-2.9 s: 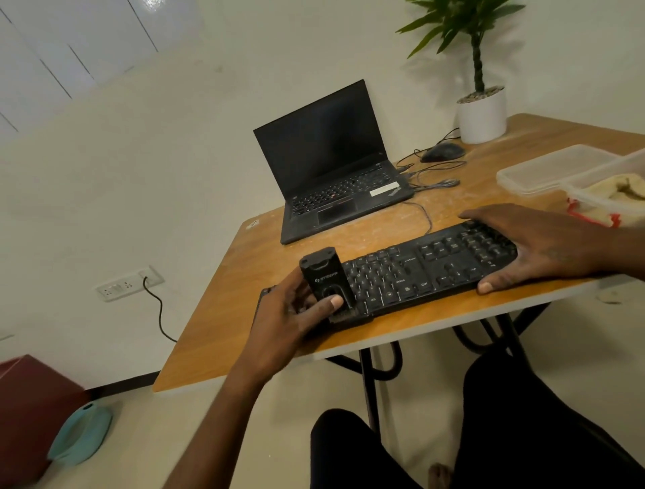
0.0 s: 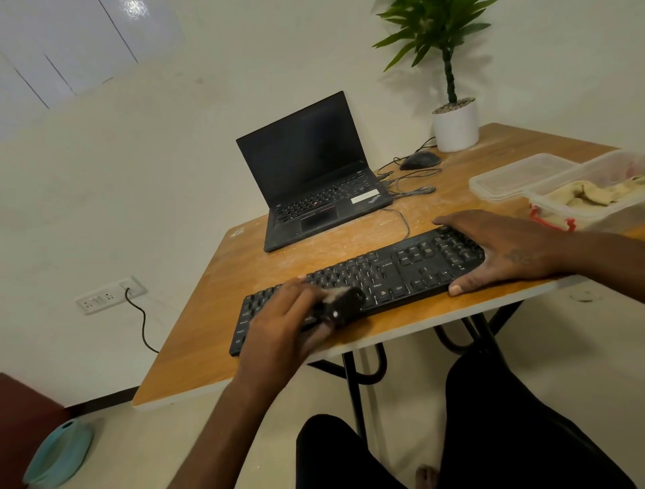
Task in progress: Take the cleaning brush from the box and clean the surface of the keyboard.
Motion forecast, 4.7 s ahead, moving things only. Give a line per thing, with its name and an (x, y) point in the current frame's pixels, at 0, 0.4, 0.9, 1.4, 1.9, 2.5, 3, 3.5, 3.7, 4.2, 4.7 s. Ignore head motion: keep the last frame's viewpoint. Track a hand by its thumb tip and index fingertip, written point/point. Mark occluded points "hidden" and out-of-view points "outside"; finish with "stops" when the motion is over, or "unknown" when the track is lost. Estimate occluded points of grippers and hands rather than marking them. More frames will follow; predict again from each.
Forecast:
black cleaning brush: hidden (304, 253) (317, 252) (314, 255) (318, 270) (326, 268) (333, 254) (327, 239) (333, 253) (336, 237) (349, 244)

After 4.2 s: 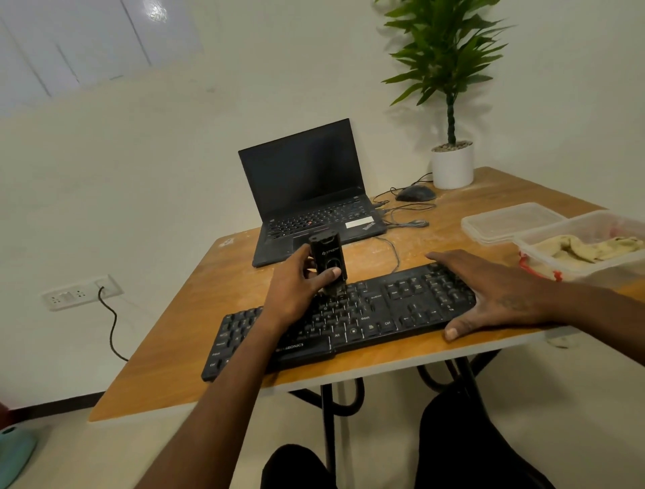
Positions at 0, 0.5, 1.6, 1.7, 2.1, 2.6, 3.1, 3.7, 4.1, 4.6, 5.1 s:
black cleaning brush: (329, 261) (341, 271) (367, 282) (358, 278) (365, 269) (353, 259) (349, 266) (341, 274) (351, 282) (357, 274) (360, 262)
left hand: (336, 267)/(322, 245) (346, 280)/(333, 252) (368, 299)/(358, 263) (362, 285)/(349, 253) (371, 286)/(358, 252) (360, 269)/(345, 241) (356, 279)/(341, 249) (346, 290)/(330, 257) (353, 299)/(346, 263) (363, 290)/(350, 257) (367, 270)/(351, 242)

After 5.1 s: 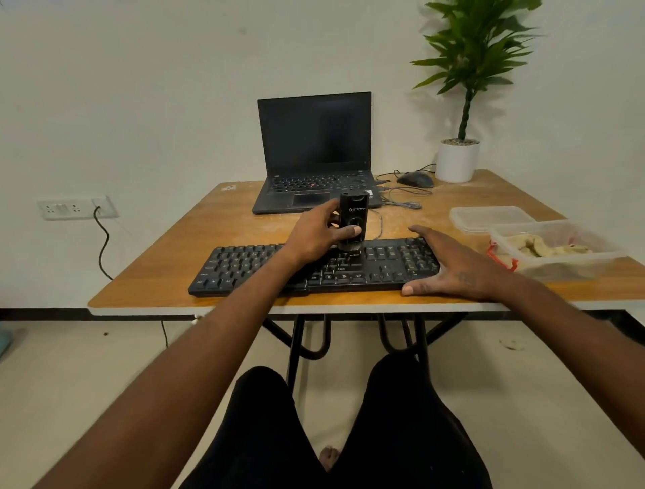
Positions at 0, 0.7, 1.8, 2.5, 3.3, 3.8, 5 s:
black cleaning brush: (353, 221) (363, 222) (373, 224) (384, 220) (388, 226) (386, 243) (349, 241)
left hand: (358, 228)/(349, 203) (367, 230)/(360, 201) (376, 231)/(368, 205) (387, 227)/(379, 202) (394, 234)/(384, 207) (389, 257)/(384, 224) (350, 257)/(351, 225)

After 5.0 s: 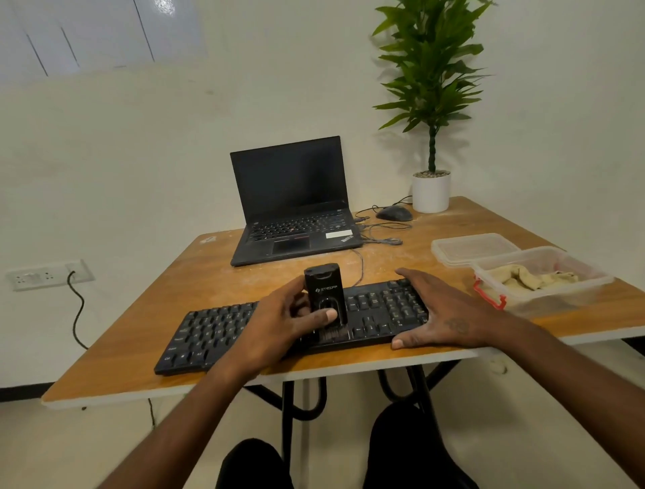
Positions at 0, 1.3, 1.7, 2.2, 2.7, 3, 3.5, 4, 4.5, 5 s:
black cleaning brush: (326, 296) (312, 282) (339, 265) (318, 267) (342, 265) (321, 273) (319, 282) (326, 299) (335, 288) (333, 280)
left hand: (329, 314)/(327, 278) (316, 292)/(310, 263) (340, 273)/(333, 248) (323, 275)/(313, 250) (346, 273)/(338, 246) (325, 279)/(315, 252) (323, 292)/(314, 264) (329, 313)/(323, 275) (340, 299)/(333, 267) (340, 289)/(332, 262)
right hand: (396, 347)/(395, 268) (395, 347)/(392, 268) (396, 347)/(393, 268) (396, 346)/(394, 267) (398, 350)/(397, 261) (398, 351)/(398, 264) (396, 348)/(398, 264) (395, 349)/(398, 264) (397, 350)/(396, 262) (405, 352)/(405, 257)

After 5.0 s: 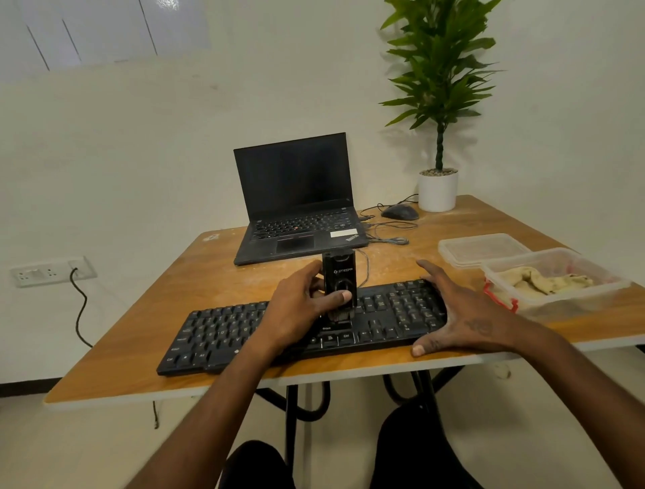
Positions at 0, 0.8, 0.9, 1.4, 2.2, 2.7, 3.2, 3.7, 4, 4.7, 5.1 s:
black cleaning brush: (340, 281) (339, 291) (340, 282) (342, 285) (396, 286) (396, 269) (393, 254) (387, 251) (382, 254) (401, 251) (393, 260)
left hand: (348, 291)/(339, 263) (341, 304)/(336, 270) (343, 292)/(334, 260) (345, 294)/(339, 263) (401, 299)/(393, 260) (401, 279)/(389, 247) (394, 258)/(394, 237) (377, 248)/(379, 227) (373, 250)/(377, 235) (340, 294)/(319, 238) (215, 378)/(225, 284)
right hand: (415, 356)/(414, 258) (413, 356)/(412, 262) (413, 355)/(413, 262) (413, 355)/(413, 263) (411, 355)/(416, 260) (413, 353)/(416, 258) (403, 250)/(395, 244) (382, 250)/(377, 252) (380, 255)/(373, 254) (397, 259)/(401, 236) (391, 272)/(392, 243)

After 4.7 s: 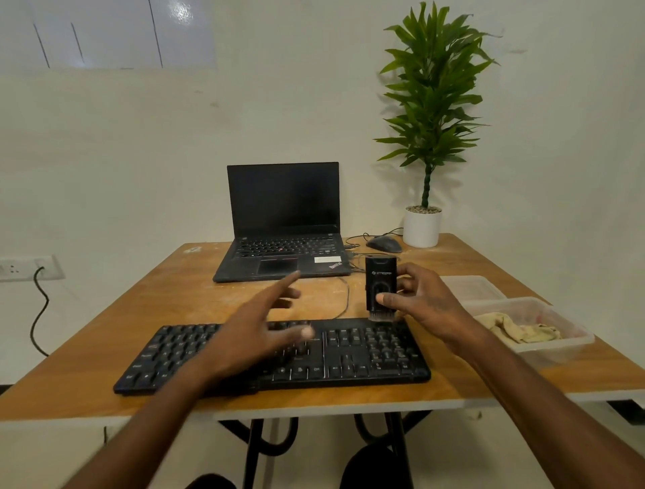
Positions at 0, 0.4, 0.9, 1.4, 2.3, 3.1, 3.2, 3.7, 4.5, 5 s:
black cleaning brush: (381, 286) (373, 294) (384, 294) (406, 298) (427, 326) (405, 332) (393, 316) (391, 334) (404, 336) (382, 338)
left hand: (316, 327)/(302, 267) (175, 407)/(200, 304) (164, 413)/(190, 305) (159, 415)/(192, 315) stops
right hand: (376, 295)/(382, 272) (370, 306)/(373, 277) (382, 309)/(385, 280) (405, 313)/(407, 282) (424, 341)/(427, 305) (402, 351)/(405, 314) (392, 332)/(394, 299) (389, 352)/(390, 314) (399, 354)/(401, 313) (381, 359)/(381, 315)

